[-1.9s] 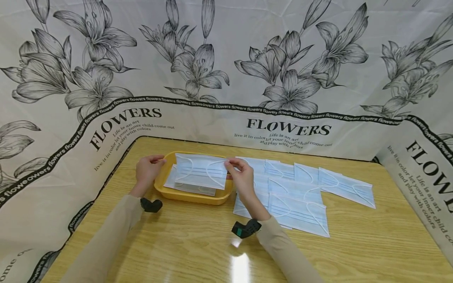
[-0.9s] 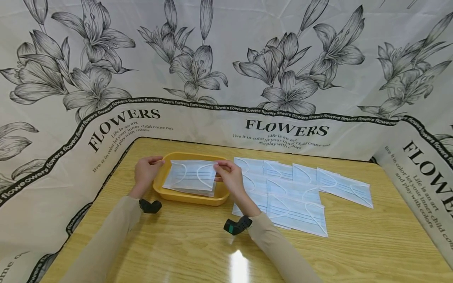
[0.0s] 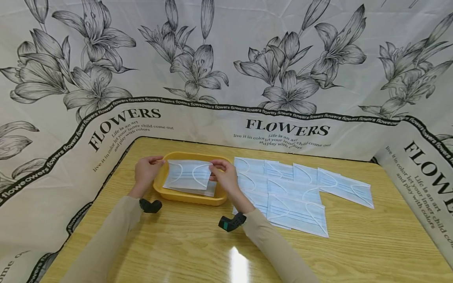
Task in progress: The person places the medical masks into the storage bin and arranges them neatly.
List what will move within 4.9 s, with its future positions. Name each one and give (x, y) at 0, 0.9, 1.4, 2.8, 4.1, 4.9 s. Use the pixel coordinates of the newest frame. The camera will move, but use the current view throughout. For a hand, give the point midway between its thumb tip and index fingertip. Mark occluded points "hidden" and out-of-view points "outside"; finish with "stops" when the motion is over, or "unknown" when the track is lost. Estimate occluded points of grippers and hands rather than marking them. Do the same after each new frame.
right hand: (217, 164) (215, 167) (218, 169) (223, 169) (253, 169) (284, 175)

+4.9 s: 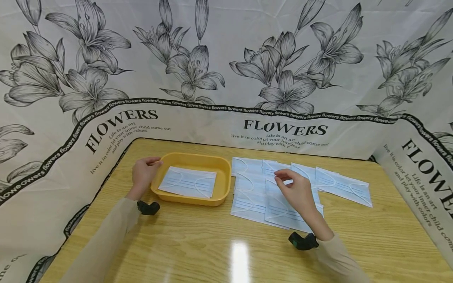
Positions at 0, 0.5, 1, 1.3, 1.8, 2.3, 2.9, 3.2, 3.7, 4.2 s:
right hand: (281, 175) (297, 181) (316, 188) (328, 189) (344, 191) (359, 192) (374, 189) (375, 186) (372, 180) (370, 180)

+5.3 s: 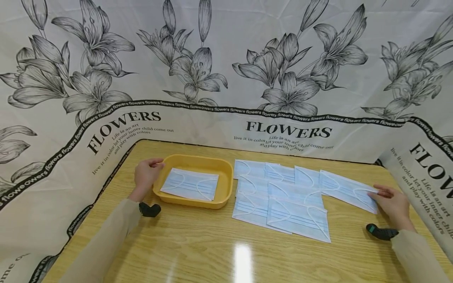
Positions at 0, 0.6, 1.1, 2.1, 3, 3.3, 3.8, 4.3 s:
light blue medical mask: (348, 190) (350, 192) (353, 191) (360, 185) (338, 180) (326, 180) (306, 179) (290, 178)
right hand: (374, 189) (384, 190) (384, 192) (398, 185) (376, 180) (363, 180) (341, 180) (323, 176)

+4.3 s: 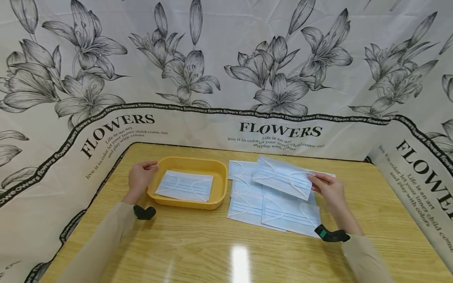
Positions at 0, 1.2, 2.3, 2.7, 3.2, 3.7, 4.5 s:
light blue medical mask: (283, 177) (259, 172) (224, 172) (213, 173) (199, 175) (191, 177) (185, 180)
right hand: (315, 174) (292, 167) (256, 166) (244, 165) (230, 165) (219, 166) (212, 168)

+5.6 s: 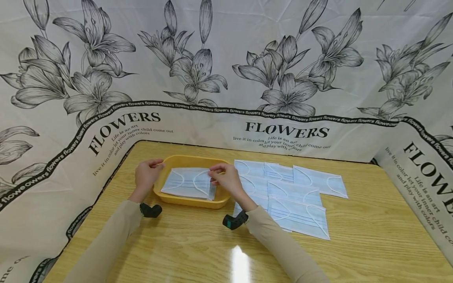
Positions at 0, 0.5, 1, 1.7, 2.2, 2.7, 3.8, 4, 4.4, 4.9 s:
right hand: (216, 171) (216, 173) (219, 170) (219, 175) (227, 180) (240, 182) (281, 189) (286, 190) (295, 194) (312, 195)

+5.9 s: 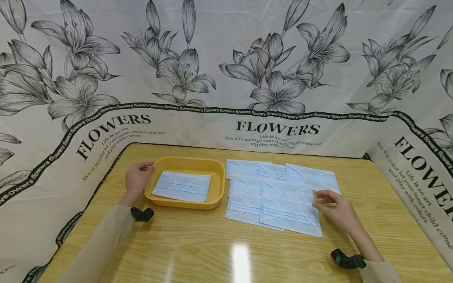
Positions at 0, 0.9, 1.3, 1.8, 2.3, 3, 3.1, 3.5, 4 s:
light blue medical mask: (290, 214) (290, 214) (290, 214) (291, 215) (295, 212) (298, 207) (298, 205) (298, 201) (292, 195)
right hand: (319, 197) (313, 206) (314, 207) (318, 203) (321, 198) (326, 193) (327, 192) (328, 189) (324, 183)

